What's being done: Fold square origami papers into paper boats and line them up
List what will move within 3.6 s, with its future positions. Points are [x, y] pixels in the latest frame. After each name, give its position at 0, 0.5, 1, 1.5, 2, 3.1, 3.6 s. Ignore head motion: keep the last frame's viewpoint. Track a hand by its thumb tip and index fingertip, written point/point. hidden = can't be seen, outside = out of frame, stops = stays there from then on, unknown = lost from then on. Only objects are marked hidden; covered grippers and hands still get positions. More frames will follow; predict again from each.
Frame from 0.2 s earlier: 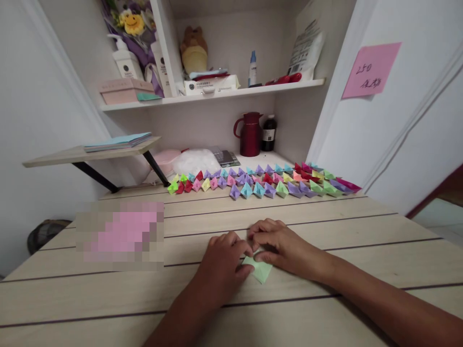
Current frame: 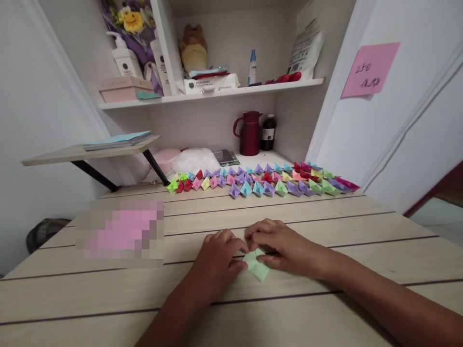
left hand: [244, 266]/[249, 255] [251, 270]/[258, 266] [256, 281]/[253, 264] [261, 281]/[258, 269] [254, 277]/[256, 264] [257, 274]/[254, 266] [252, 263]/[254, 266]
right hand: [263, 260]/[253, 255] [269, 269]/[256, 255] [267, 263]/[261, 260] [265, 258]/[262, 258] [269, 275]/[266, 263] [260, 261]/[264, 262] [264, 259]/[273, 259]

